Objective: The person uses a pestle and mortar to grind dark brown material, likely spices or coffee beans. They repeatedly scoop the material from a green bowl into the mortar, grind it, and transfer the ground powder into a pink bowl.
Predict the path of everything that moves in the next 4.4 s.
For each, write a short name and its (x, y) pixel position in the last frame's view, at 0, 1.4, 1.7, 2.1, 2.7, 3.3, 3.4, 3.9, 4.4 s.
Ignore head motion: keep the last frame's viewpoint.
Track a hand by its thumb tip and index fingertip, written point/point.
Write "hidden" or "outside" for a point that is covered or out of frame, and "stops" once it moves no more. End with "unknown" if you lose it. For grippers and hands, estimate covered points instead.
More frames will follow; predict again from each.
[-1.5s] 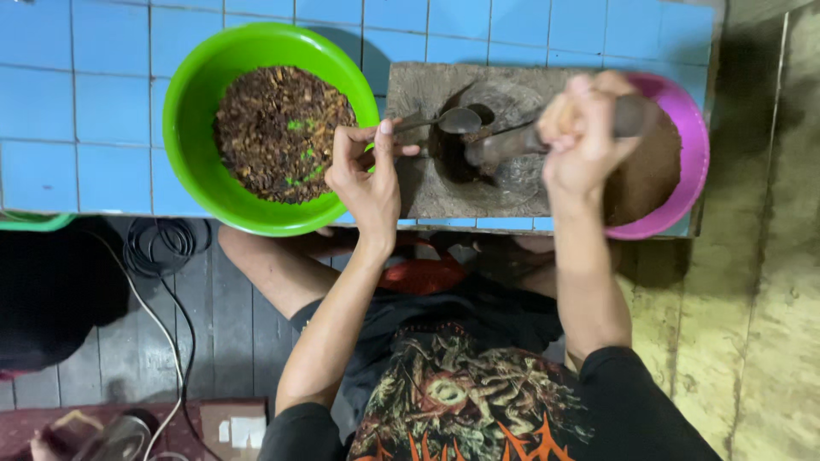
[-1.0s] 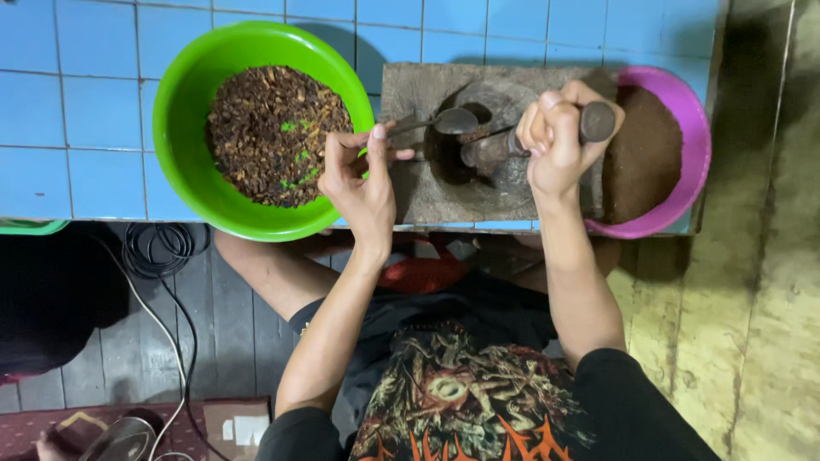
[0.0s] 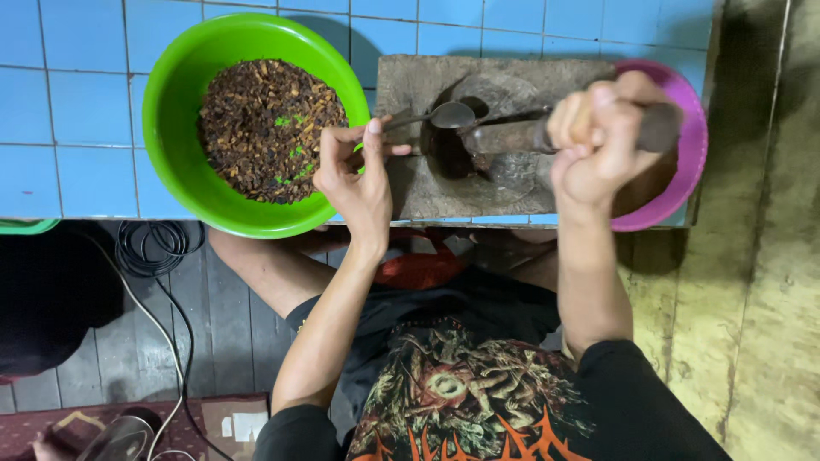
dark brown pestle: (543, 136) (566, 140) (523, 143) (554, 148) (566, 148) (550, 143) (565, 145) (536, 138) (527, 156)
right hand: (604, 98)/(601, 96) (668, 104)/(635, 154) (571, 92)/(563, 136) (639, 108)/(627, 146) (656, 112)/(630, 156) (618, 99)/(613, 137) (656, 105)/(638, 158) (590, 88)/(582, 125) (575, 114)/(572, 156)

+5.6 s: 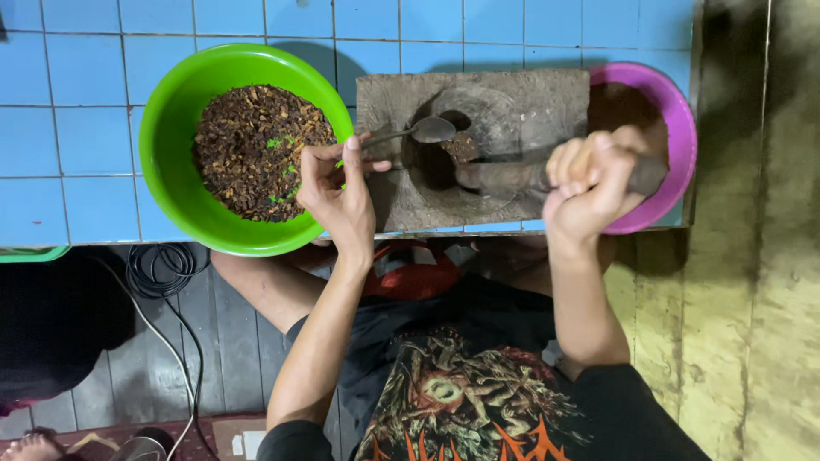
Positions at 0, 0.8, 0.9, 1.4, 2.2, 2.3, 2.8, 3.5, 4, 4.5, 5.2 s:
dark brown pestle: (541, 177) (500, 149) (492, 151) (523, 144) (516, 157) (492, 153) (497, 149) (504, 155) (535, 143) (524, 132) (456, 127)
metal spoon: (398, 134) (396, 135) (392, 135) (395, 133) (401, 133) (402, 131) (401, 133) hidden hidden hidden (565, 116)
left hand: (350, 139)/(350, 150) (351, 140)/(352, 152) (348, 140)/(350, 152) (349, 139)/(347, 161) (353, 141)/(353, 148) (351, 139)/(353, 149) (356, 138)/(354, 147) (405, 148)/(394, 152) (452, 105)/(450, 108) (513, 87)/(529, 69) (468, 126)/(467, 100)
right hand: (608, 137)/(602, 181) (538, 104)/(539, 146) (529, 107)/(530, 149) (582, 99)/(586, 143) (563, 120)/(560, 154) (512, 114)/(518, 155) (518, 111)/(526, 151) (508, 124)/(518, 159) (500, 146)/(488, 140) (482, 138)/(480, 131) (564, 123)/(552, 94)

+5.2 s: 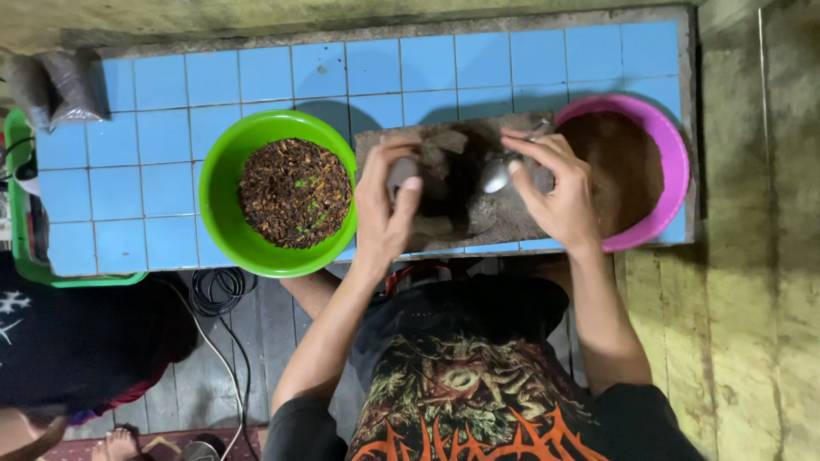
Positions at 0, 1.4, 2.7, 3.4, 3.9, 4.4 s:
dark brown pestle: (410, 177) (348, 210) stops
metal spoon: (512, 158) (464, 197) (483, 222) (485, 211) (473, 209) (460, 218)
left hand: (416, 177)/(420, 155) (253, 200)/(265, 224) stops
right hand: (513, 163)/(500, 141) (473, 200)/(466, 196) (510, 226)/(501, 232) (502, 215)/(500, 222) (485, 210)/(482, 212) (480, 215)/(476, 220)

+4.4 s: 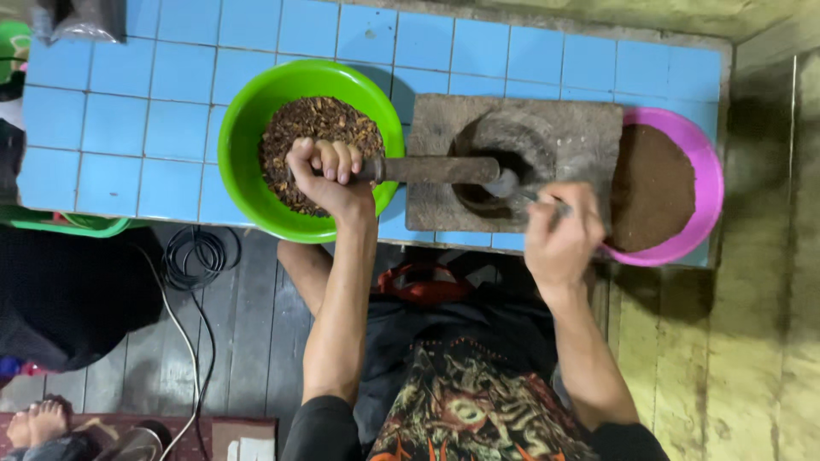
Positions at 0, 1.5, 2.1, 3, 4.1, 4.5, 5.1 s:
dark brown pestle: (400, 169) (402, 168) (408, 171) (410, 170) (414, 169) (412, 168) (421, 155)
metal spoon: (525, 195) (546, 184) (541, 147) (530, 180) (549, 173) (537, 173) (635, 139)
left hand: (307, 142)/(313, 169) (306, 141)/(311, 168) (304, 168)/(318, 190) (298, 169)/(321, 187) (299, 170)/(325, 189) (298, 172)/(323, 189) (321, 126)/(346, 162)
right hand: (550, 193)/(542, 198) (567, 188)/(558, 192) (560, 165)/(549, 152) (547, 195)/(537, 192) (576, 177)/(566, 175) (559, 177)/(549, 178) (669, 180)/(653, 159)

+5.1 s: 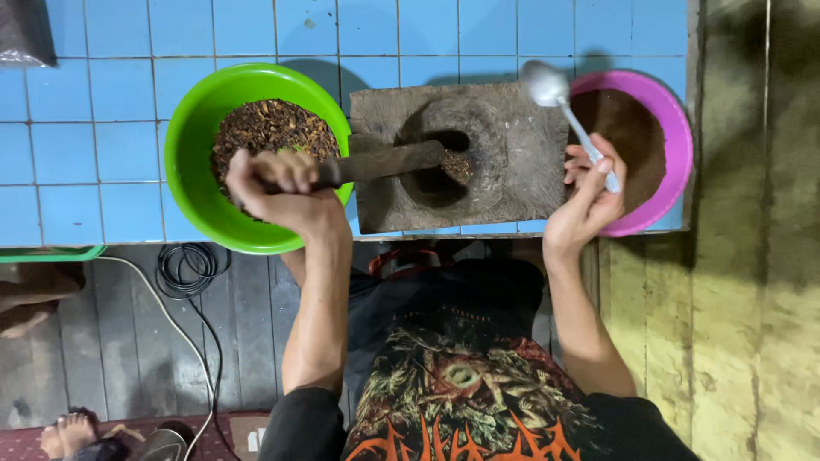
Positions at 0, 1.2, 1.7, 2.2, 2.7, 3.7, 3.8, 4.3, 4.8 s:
dark brown pestle: (351, 168) (402, 158) (411, 163) (412, 170) (406, 166) (429, 169) (425, 174) (428, 162) (413, 171)
metal spoon: (573, 122) (560, 115) (546, 119) (553, 121) (556, 123) (552, 123) stops
left hand: (238, 154)/(272, 187) (411, 122)/(419, 159) (425, 128)/(434, 165) (425, 133)/(437, 167) (422, 123)/(431, 169) (433, 133)/(443, 168) (436, 139)/(441, 174) (461, 136)/(447, 167) (429, 132)/(435, 170)
right hand: (609, 163)/(594, 140) (600, 159)/(582, 130) (577, 167)/(563, 140) (583, 171)/(569, 147) (583, 168)/(571, 143) (581, 168)/(567, 148) stops

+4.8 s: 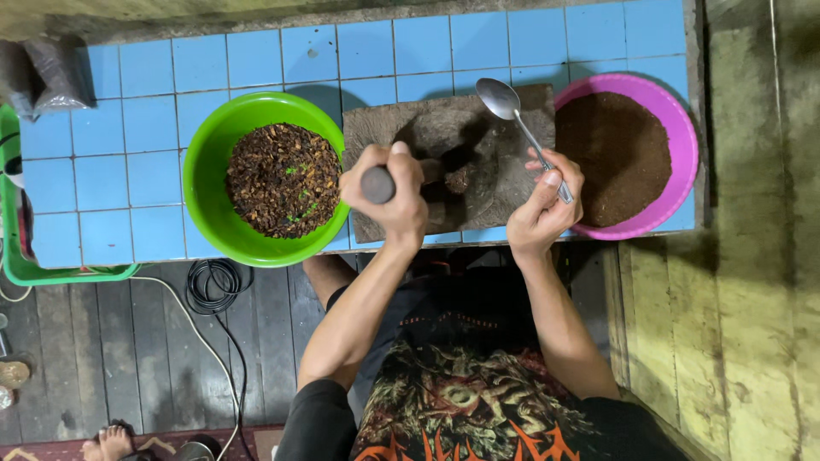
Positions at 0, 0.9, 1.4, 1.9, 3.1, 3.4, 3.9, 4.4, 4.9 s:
dark brown pestle: (392, 182) (387, 177) (376, 186) (381, 185) (392, 172) (396, 163) (387, 180) (395, 169) (405, 177)
left hand: (404, 145)/(413, 180) (397, 145)/(407, 174) (384, 150)/(393, 188) (396, 149)/(404, 187) (401, 135)/(408, 170) (411, 130)/(417, 162) (400, 139)/(413, 177) (406, 134)/(413, 166) (408, 142)/(419, 176)

